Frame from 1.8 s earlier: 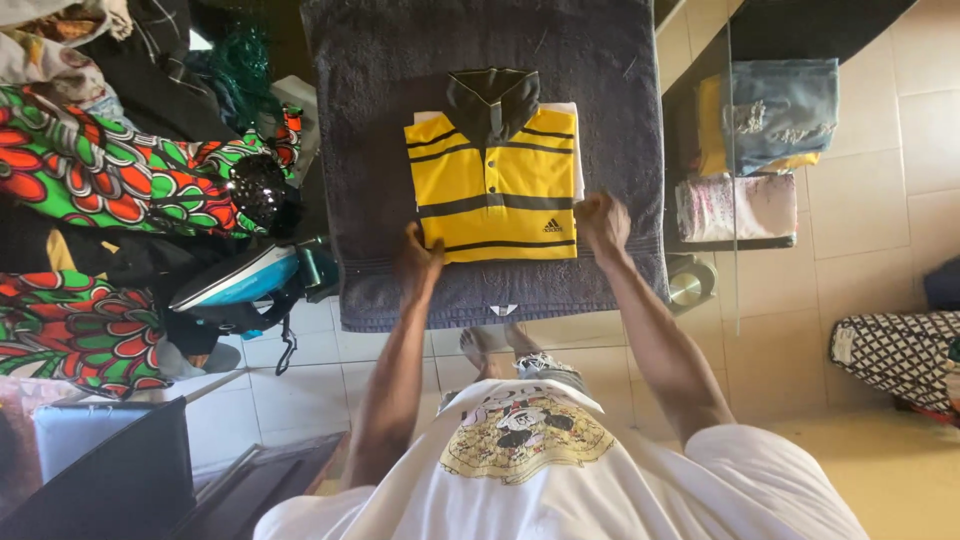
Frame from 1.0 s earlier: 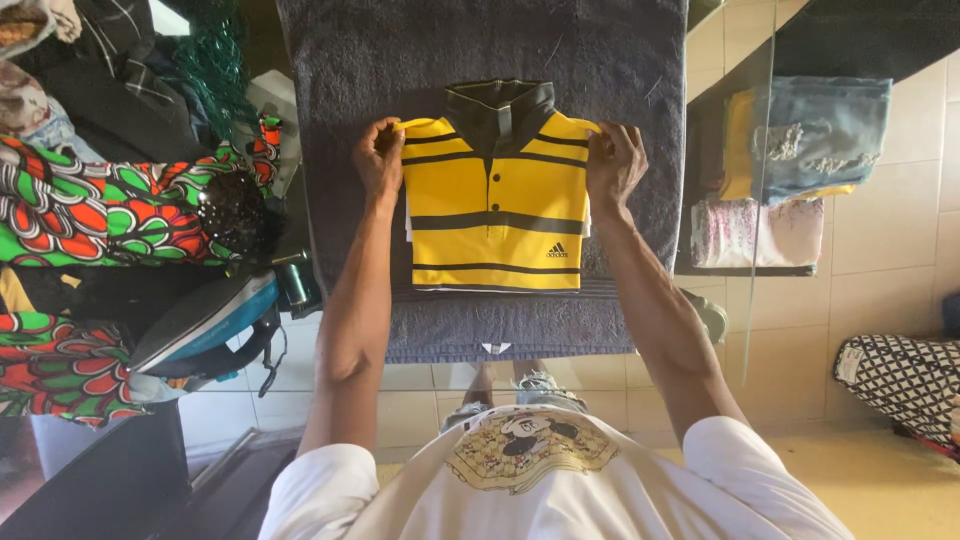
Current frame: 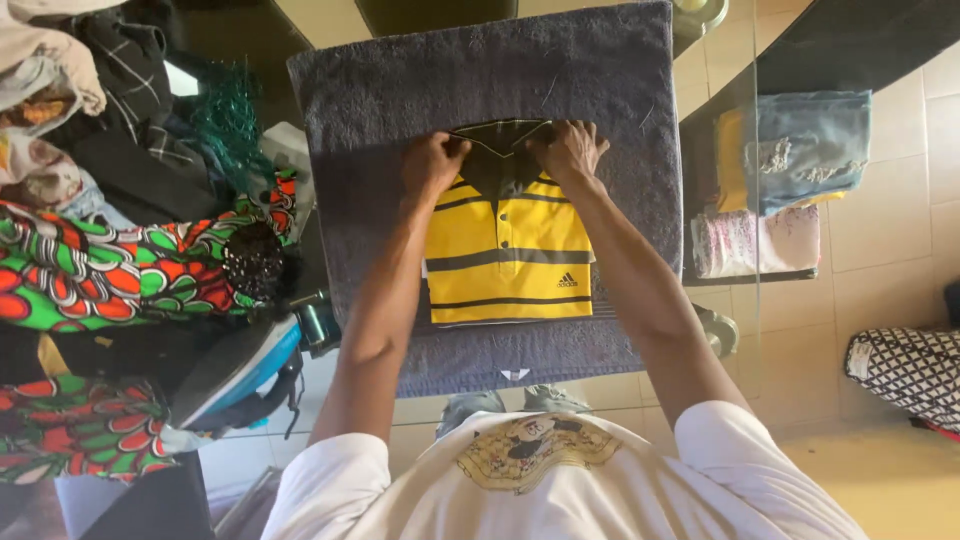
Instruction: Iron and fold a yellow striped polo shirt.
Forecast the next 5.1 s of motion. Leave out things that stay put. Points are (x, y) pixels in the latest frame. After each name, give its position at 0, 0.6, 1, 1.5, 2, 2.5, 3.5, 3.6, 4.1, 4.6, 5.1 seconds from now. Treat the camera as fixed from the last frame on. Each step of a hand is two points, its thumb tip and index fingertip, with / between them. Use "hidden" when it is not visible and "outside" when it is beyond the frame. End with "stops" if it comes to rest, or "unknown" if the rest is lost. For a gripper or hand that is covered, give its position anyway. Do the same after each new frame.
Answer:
yellow striped polo shirt: (504, 233) (502, 222) stops
left hand: (463, 142)/(449, 138) (465, 105)/(444, 120) (453, 122)/(452, 133) (451, 124)/(456, 124) (453, 104)/(445, 105) (456, 131)/(447, 123) (462, 132)/(457, 124) (460, 132)/(456, 124) (456, 136)/(452, 126) (461, 128)/(452, 108) (515, 122)/(523, 109)
right hand: (531, 144)/(553, 125) (504, 116)/(507, 110) (479, 150)/(483, 131) (463, 184)/(457, 174) (464, 186)/(463, 177) (549, 171)/(559, 166) (561, 133)/(555, 132) (571, 135)/(566, 134) (550, 112)/(552, 116) (555, 112)/(563, 93) (547, 152)/(558, 142)

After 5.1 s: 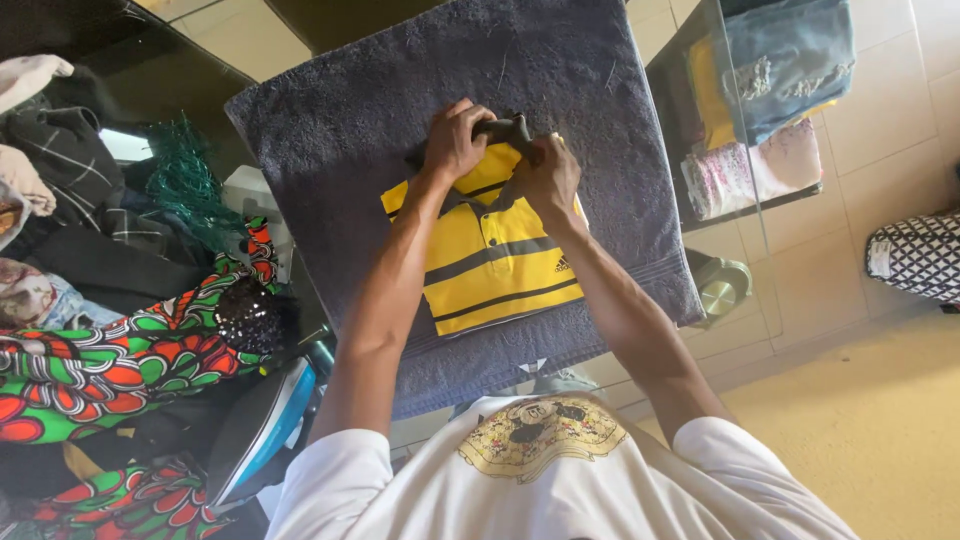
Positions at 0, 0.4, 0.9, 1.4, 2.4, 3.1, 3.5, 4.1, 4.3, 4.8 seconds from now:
left hand: (484, 134)/(489, 119) (499, 141)/(501, 128) (486, 121)/(479, 105) (460, 202)/(457, 183) (447, 194)/(439, 195) (458, 209)/(460, 205) (465, 202)/(458, 197) (467, 197)/(462, 194) (464, 195)/(462, 198) (463, 194)/(460, 190)
right hand: (524, 158)/(533, 146) (522, 151)/(534, 148) (522, 145)/(530, 130) (504, 183)/(499, 151) (482, 200)/(489, 183) (468, 200)/(477, 196) (468, 196)/(476, 194) (479, 196)/(477, 197) stops

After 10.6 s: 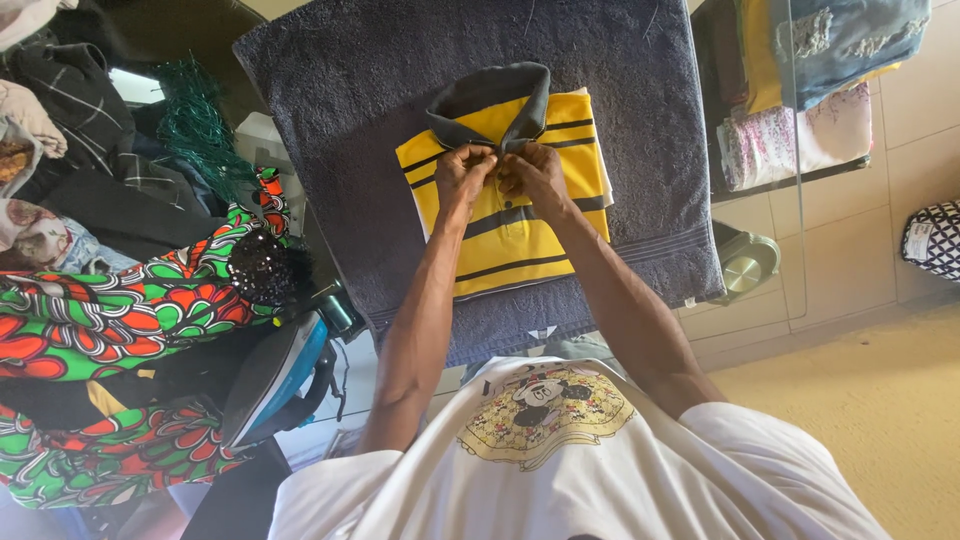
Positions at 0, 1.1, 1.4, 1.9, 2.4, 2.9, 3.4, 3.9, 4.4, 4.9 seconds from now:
blue and black clothes iron: (282, 381) (282, 381) (282, 381) (282, 381) (282, 381) (282, 381) (282, 381) (282, 381) (282, 381) (306, 380)
left hand: (493, 155)/(494, 153) (489, 153)/(486, 152) (484, 159)/(483, 149) (471, 156)/(470, 149) (474, 148)/(470, 123) (458, 145)/(425, 107) (471, 196)/(433, 158) (491, 280)/(454, 253) (486, 374)/(458, 348) (455, 436)/(444, 409)
right hand: (509, 152)/(504, 161) (504, 158)/(504, 157) (507, 151)/(502, 152) (520, 150)/(523, 159) (503, 142)/(503, 111) (508, 140)/(530, 75) (514, 177)/(545, 123) (555, 266)/(577, 220) (442, 381)/(441, 353) (332, 439)/(326, 414)

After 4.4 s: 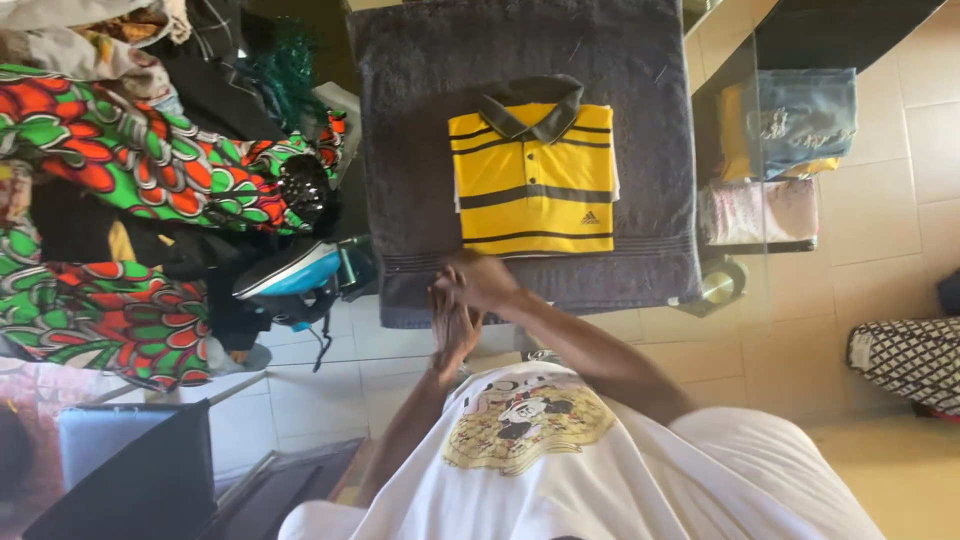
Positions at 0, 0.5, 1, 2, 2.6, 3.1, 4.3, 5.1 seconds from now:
blue and black clothes iron: (291, 282) (309, 283) (365, 182) (481, 123) (507, 173) (466, 184) (537, 146) (553, 220)
left hand: (480, 307)/(461, 271) (436, 371)/(431, 341) (425, 408)/(448, 395) (441, 125)/(439, 99) (450, 125)/(443, 95) (441, 124)/(445, 111) (462, 147)/(447, 110) (475, 215)/(461, 180)
right hand: (444, 285)/(446, 268) (321, 336)/(321, 311) (345, 196)/(362, 207) (471, 75)/(479, 107) (501, 141)/(506, 166) (458, 156)/(468, 185) (540, 99)/(544, 125) (558, 192)/(560, 218)

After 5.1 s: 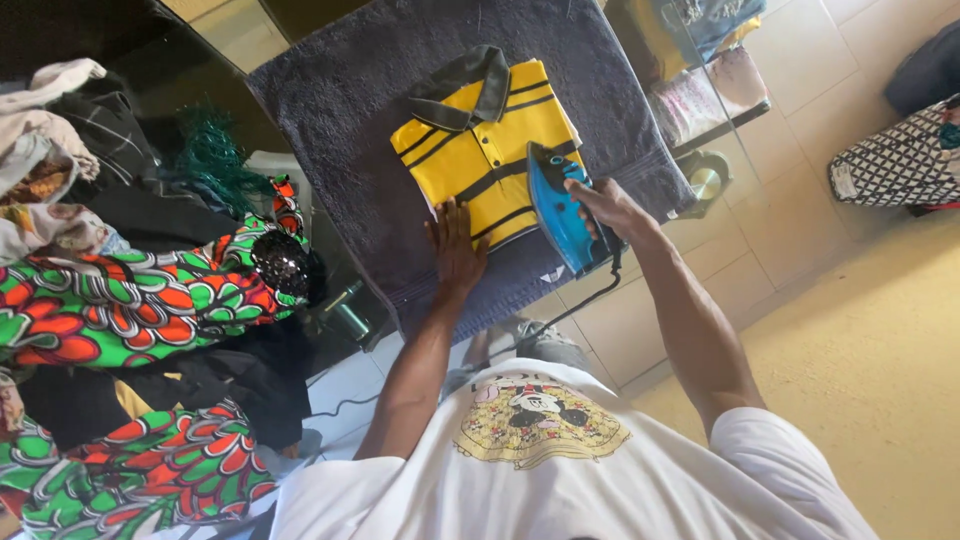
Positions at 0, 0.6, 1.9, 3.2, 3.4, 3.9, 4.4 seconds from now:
yellow striped polo shirt: (490, 154) (490, 154) (490, 154) (499, 166) (500, 168) (519, 171) (607, 192)
blue and black clothes iron: (566, 207) (515, 211) (335, 321) stops
left hand: (489, 232)/(462, 203) (472, 273)/(447, 250) (346, 391)/(323, 380) (420, 181)/(427, 200) (441, 175)/(412, 184) (454, 183)/(447, 168) (539, 186)/(540, 171)
right hand: (568, 182)/(577, 205) (493, 167)/(516, 197) (337, 347)/(339, 326) (573, 112)/(583, 107) (560, 123)/(567, 118) (587, 124)/(583, 112) (702, 168)/(705, 151)

